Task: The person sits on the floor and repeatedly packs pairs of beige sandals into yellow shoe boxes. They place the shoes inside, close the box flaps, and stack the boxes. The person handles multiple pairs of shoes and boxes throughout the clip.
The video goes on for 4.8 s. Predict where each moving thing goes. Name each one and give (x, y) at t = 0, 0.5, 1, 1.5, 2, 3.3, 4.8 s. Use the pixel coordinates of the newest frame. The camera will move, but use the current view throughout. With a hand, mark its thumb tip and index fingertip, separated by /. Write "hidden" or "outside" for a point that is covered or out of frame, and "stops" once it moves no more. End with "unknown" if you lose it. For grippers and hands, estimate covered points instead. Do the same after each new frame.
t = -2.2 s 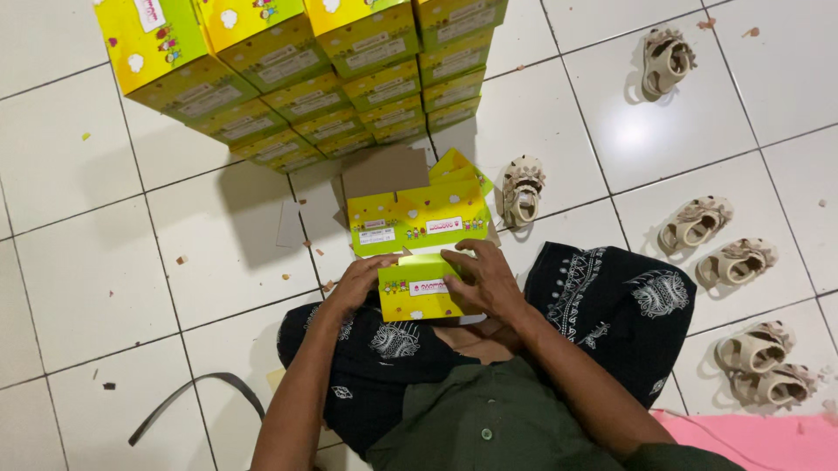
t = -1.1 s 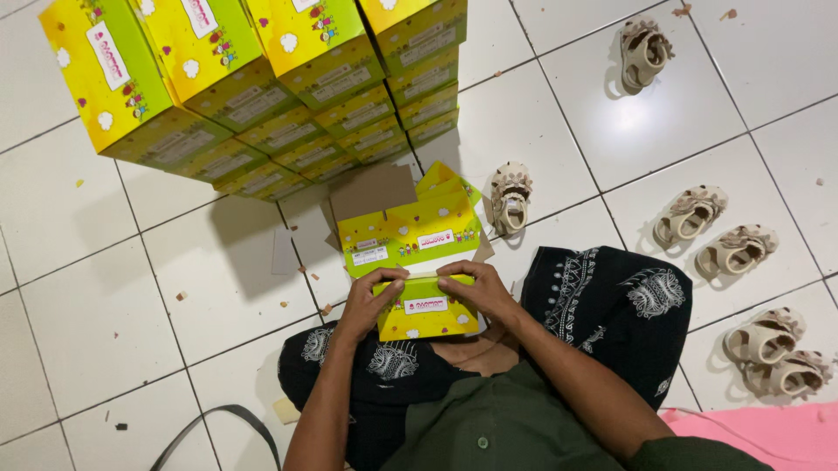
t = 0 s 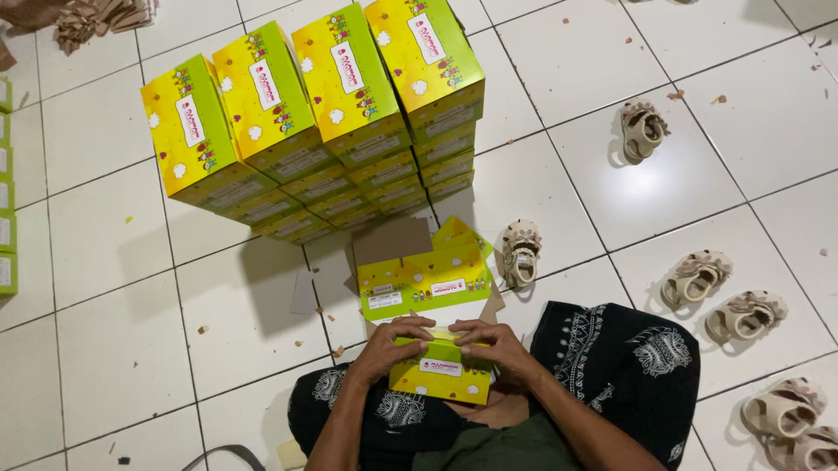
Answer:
left hand: (424, 347)/(428, 341) (432, 332)/(432, 326) (428, 334)/(432, 325) (402, 322)/(418, 327) (418, 346)/(419, 338) (411, 343)/(411, 339) (418, 337)/(420, 338)
right hand: (460, 352)/(452, 345) (459, 340)/(456, 329) (470, 346)/(474, 326) (469, 348)/(470, 343) (463, 349)/(456, 332) (454, 351)/(451, 343) (468, 369)/(481, 353)

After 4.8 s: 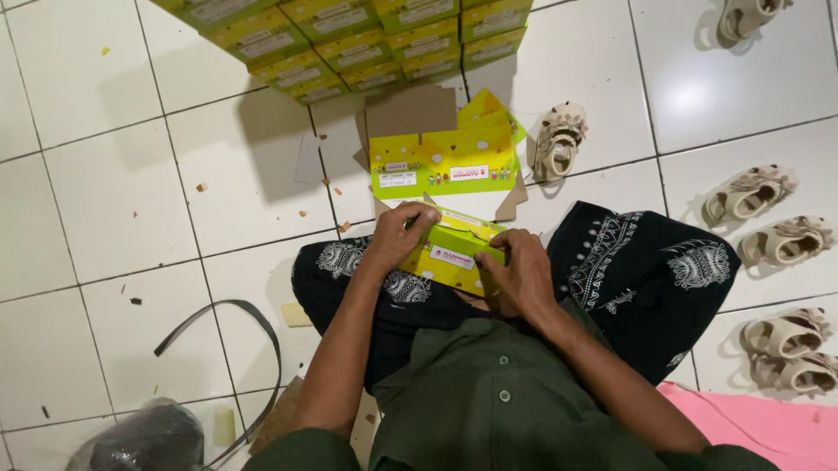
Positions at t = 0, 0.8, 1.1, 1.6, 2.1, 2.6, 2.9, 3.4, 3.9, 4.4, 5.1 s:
yellow and green shoe box: (453, 253) (457, 252) (458, 253) (466, 250) (472, 242) (472, 245) (469, 244) (468, 251) stops
left hand: (432, 217)/(434, 220) (428, 218)/(434, 215) (441, 209)/(439, 211) (453, 224)/(448, 212) (441, 221)/(444, 203) (441, 220)/(448, 208) (441, 224)/(446, 211) (436, 211)/(450, 212) (448, 238)/(455, 229) (455, 228)/(455, 223) (453, 223)/(453, 222)
right hand: (481, 255)/(497, 240) (487, 259)/(489, 235) (483, 257)/(482, 238) (493, 231)/(495, 219) (483, 219)/(487, 204) (484, 225)/(489, 211) (498, 285)/(496, 266) (486, 236)/(484, 222) (491, 248)/(487, 233) (491, 236)/(490, 227) (489, 234)/(488, 226)

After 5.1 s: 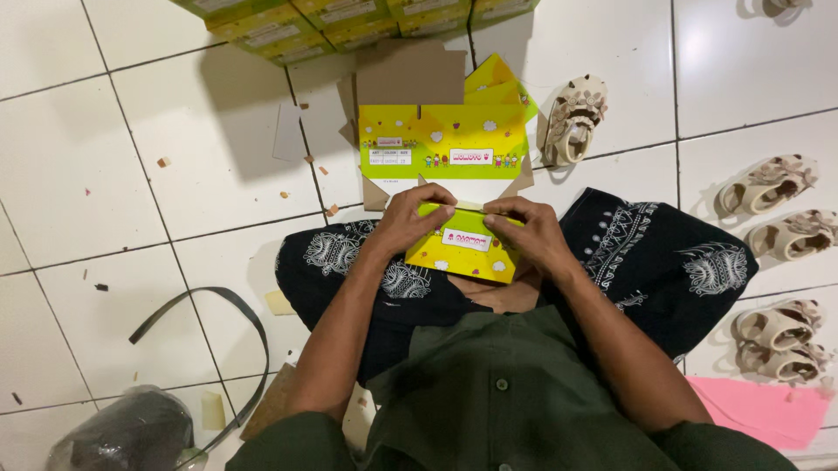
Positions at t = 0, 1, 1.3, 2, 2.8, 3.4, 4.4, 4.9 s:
yellow and green shoe box: (466, 239) (521, 155) (524, 154) outside outside outside stops
yellow and green shoe box: (443, 143) (443, 143) (443, 143) (443, 143) (443, 143) (448, 144) (439, 196) (442, 174)
left hand: (452, 210)/(451, 207) (479, 159)/(488, 146) (479, 145)/(488, 131) (170, 42)/outside outside (391, 168)/(361, 156) (454, 191)/(377, 101) (408, 181)/(390, 165)
right hand: (490, 222)/(488, 212) (585, 154)/(547, 156) (596, 137)/(568, 135) outside outside (492, 201)/(509, 174) (484, 245)/(473, 223) (496, 155)/(478, 123)

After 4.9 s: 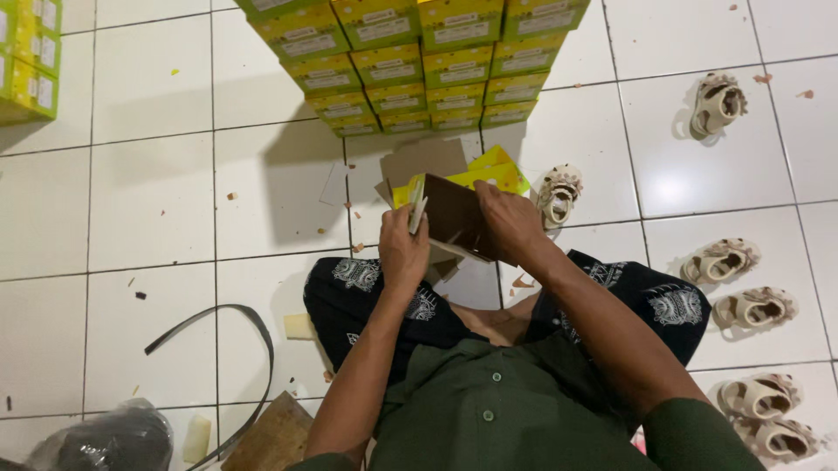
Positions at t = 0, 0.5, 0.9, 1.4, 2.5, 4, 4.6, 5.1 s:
yellow and green shoe box: (453, 218) (456, 214) (467, 214) (482, 215) (477, 213) (470, 240) (460, 228) (455, 206)
left hand: (426, 220)/(413, 209) (430, 222)/(416, 194) (462, 219)/(436, 173) (460, 221)/(428, 175) (470, 211)/(435, 172) (448, 251)/(445, 232) (426, 257)/(436, 246) (432, 266)/(433, 260)
right hand: (496, 212)/(483, 187) (489, 222)/(448, 195) (491, 222)/(451, 196) (533, 197)/(534, 153) (492, 237)/(518, 186) (539, 238)/(485, 233) (447, 271)/(444, 261) (544, 268)/(546, 251)

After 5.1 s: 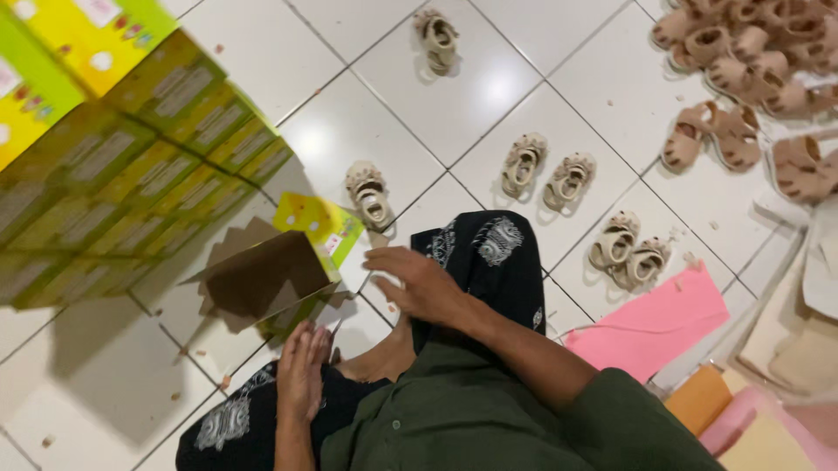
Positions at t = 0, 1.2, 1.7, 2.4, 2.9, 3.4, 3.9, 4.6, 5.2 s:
beige flower sandal: (614, 241) (622, 243) (581, 198) (578, 162) (372, 278) (372, 291) (376, 290) (365, 296) (380, 294)
beige flower sandal: (568, 181) (568, 181) (568, 181) (541, 169) (332, 319) (331, 330) (332, 337) (324, 334) (332, 334)
left hand: (302, 335)/(306, 323) (292, 341)/(294, 336) (309, 338)/(306, 332) (382, 300)/(386, 283) (266, 330)/(319, 285) (269, 341)/(324, 301) (264, 346)/(317, 302) (265, 345)/(317, 302) (274, 339)/(321, 300)
right hand: (375, 283)/(366, 268) (587, 265)/(606, 260) (567, 225)/(572, 219) (577, 202)/(574, 199) (411, 264)/(398, 249) (400, 284)/(385, 272) (403, 289)/(385, 268) (396, 298)/(383, 274) (395, 291)/(383, 261)

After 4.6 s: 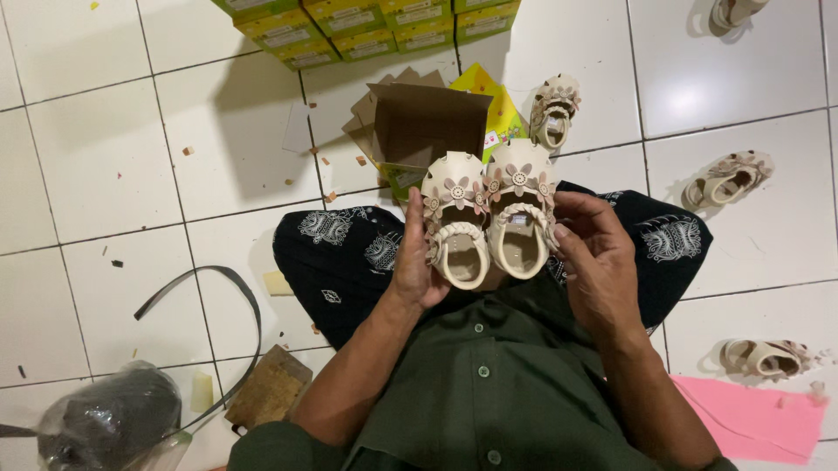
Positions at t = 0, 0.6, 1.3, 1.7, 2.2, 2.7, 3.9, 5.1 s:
yellow and green shoe box: (429, 131) (429, 131) (429, 131) (429, 131) (429, 131) (429, 131) (435, 133) (462, 212)
beige flower sandal: (520, 209) (525, 218) (506, 229) (425, 123) (428, 124) (429, 122) (429, 122) (457, 227)
beige flower sandal: (456, 218) (461, 223) (448, 241) (419, 203) (415, 200) (465, 227) (410, 147) (458, 201)
left hand: (413, 193)/(470, 186) (420, 193)/(475, 187) (411, 216)/(453, 210) (432, 187)/(421, 163) (432, 185)/(421, 155) (470, 260)/(470, 182) (407, 161)/(382, 154) (444, 188)/(449, 171)
right hand: (557, 229)/(557, 199) (553, 222)/(553, 189) (516, 227)/(517, 208) (436, 132)/(436, 104) (437, 136)/(454, 134) (481, 246)/(476, 207) (423, 160)/(411, 135) (482, 187)/(485, 165)

